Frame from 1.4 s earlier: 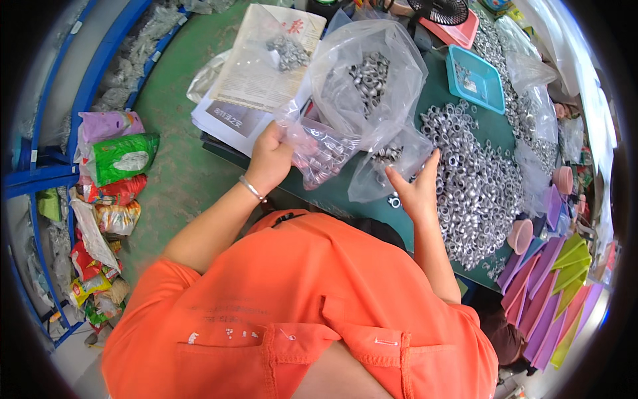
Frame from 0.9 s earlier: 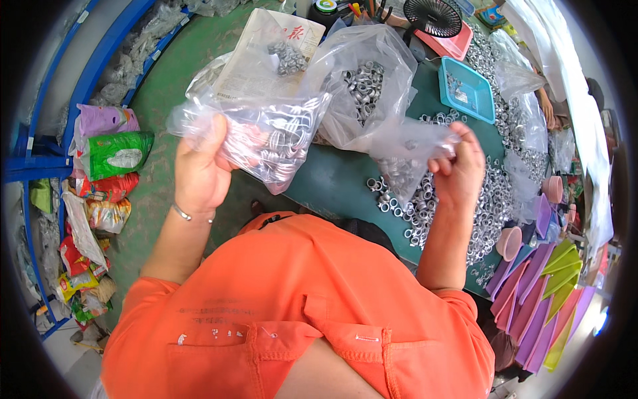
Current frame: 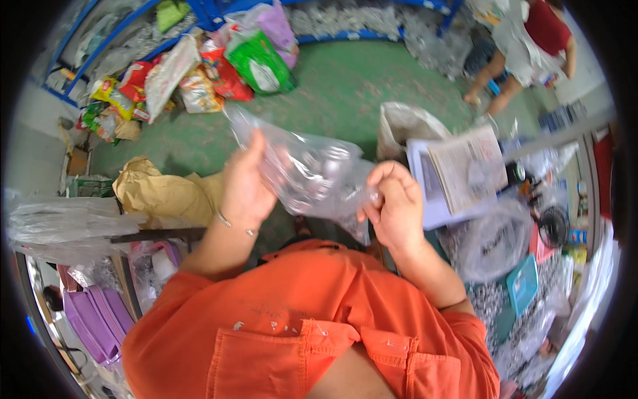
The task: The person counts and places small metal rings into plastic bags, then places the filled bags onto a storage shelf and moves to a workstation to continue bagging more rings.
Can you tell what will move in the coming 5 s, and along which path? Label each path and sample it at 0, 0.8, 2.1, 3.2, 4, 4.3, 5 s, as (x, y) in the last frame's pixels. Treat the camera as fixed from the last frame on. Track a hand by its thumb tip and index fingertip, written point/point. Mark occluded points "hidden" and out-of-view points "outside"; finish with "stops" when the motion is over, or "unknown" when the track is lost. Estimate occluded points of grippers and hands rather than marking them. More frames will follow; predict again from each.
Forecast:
clear zip bag of large metal rings: (304, 172) (232, 124) (197, 53) (311, 0) hidden hidden hidden
translucent plastic bag of small metal rings: (354, 204) (172, 77) (200, 41) outside outside outside outside
left hand: (255, 133)/(267, 140) (231, 104)/(227, 102) (194, 50)/(192, 50) outside outside outside outside
right hand: (383, 178)/(372, 181) (233, 74)/(229, 76) (230, 52)/(232, 52) outside outside outside outside

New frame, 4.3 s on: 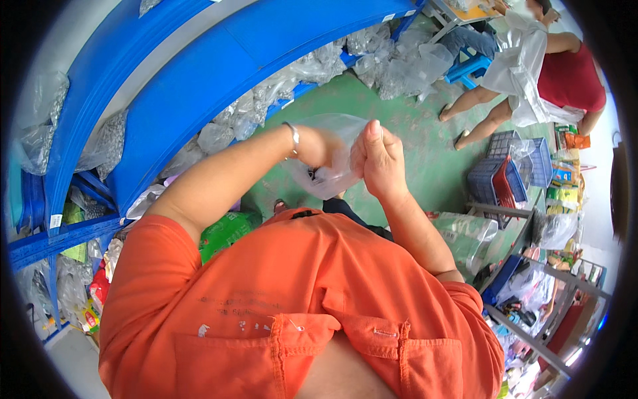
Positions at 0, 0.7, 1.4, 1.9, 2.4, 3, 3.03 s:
translucent plastic bag of small metal rings: (331, 160) (471, 24) (73, 29) (94, 5) (95, 15) (58, 57) (58, 57)
left hand: (328, 168)/(332, 167) (378, 80)/(366, 52) unknown
right hand: (380, 120)/(368, 151) (486, 13)/(478, 41) unknown

